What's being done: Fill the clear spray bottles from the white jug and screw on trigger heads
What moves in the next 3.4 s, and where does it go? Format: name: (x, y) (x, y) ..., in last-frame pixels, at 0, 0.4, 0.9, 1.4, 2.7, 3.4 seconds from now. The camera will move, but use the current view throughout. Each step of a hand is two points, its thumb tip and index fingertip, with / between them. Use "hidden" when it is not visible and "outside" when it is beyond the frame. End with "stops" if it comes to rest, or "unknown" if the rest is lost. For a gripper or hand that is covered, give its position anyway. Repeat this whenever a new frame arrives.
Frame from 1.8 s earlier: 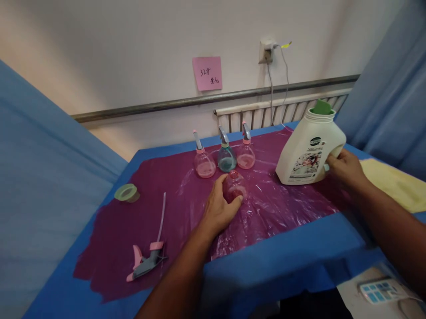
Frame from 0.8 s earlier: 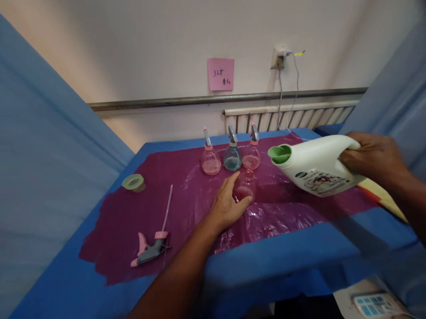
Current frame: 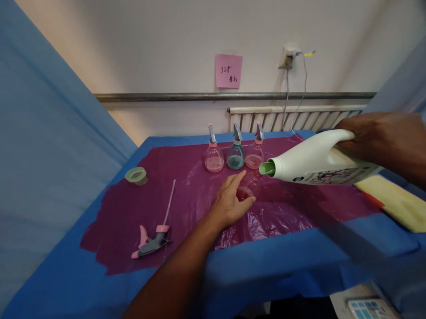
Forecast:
white jug with green spout: (321, 162) (324, 159) (326, 156) stops
right hand: (341, 143)/(344, 140) (346, 138)/(355, 137) (346, 131)/(358, 131) (339, 126)/(359, 130) (347, 127)/(357, 130) (343, 124)/(359, 130)

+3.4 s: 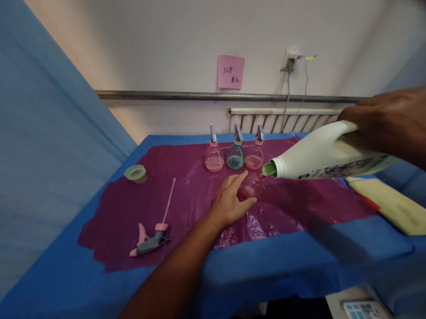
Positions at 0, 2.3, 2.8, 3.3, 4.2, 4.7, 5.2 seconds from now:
white jug with green spout: (328, 155) (328, 156) (315, 167) (314, 157) (321, 157) stops
grey and pink trigger head: (150, 241) (150, 241) (150, 241) (150, 241) (150, 241) (147, 248) (236, 123)
left hand: (253, 200)/(248, 172) (253, 200)/(249, 172) (252, 198)/(243, 170) (244, 195)/(237, 168) unknown
right hand: (342, 127)/(358, 132) (347, 127)/(357, 131) (333, 152)/(330, 152) (321, 155)/(325, 159) (211, 240)/(201, 244) (156, 240)/(161, 240) (228, 155)/(226, 142)

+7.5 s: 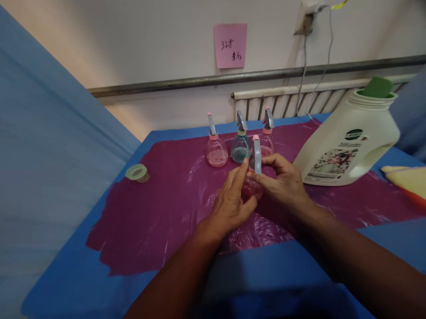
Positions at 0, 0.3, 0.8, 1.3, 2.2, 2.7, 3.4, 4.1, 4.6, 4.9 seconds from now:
right hand: (248, 173)/(255, 164) (248, 173)/(255, 164) (254, 173)/(254, 149) (247, 173)/(257, 152) (249, 174)/(257, 145) (252, 175)/(255, 146) (255, 174)/(262, 142) (253, 175)/(259, 143) (253, 176)/(258, 144) (248, 175)/(256, 150)

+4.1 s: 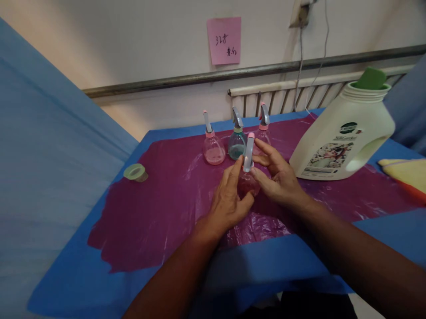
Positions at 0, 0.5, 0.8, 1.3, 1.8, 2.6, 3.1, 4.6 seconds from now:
clear pink spray bottle: (248, 182) (249, 183) (248, 182) (239, 179) stops
grey and pink trigger head: (249, 152) (249, 153) (248, 152) (229, 148) (235, 152) stops
left hand: (250, 192)/(242, 155) (252, 192)/(242, 156) (254, 191)/(240, 155) (245, 184)/(229, 155) (250, 189)/(233, 161) (167, 299)/(172, 279) unknown
right hand: (249, 171)/(254, 140) (249, 173)/(253, 141) (244, 171)/(251, 147) (250, 170)/(254, 145) (243, 173)/(245, 152) (255, 163)/(248, 150) (256, 161)/(252, 146) (256, 182)/(259, 145)

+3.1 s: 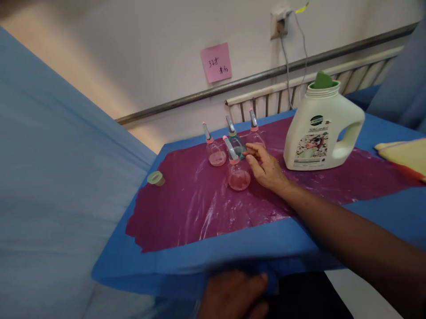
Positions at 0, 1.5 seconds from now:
right hand: (247, 158)/(244, 146) (248, 176)/(242, 144)

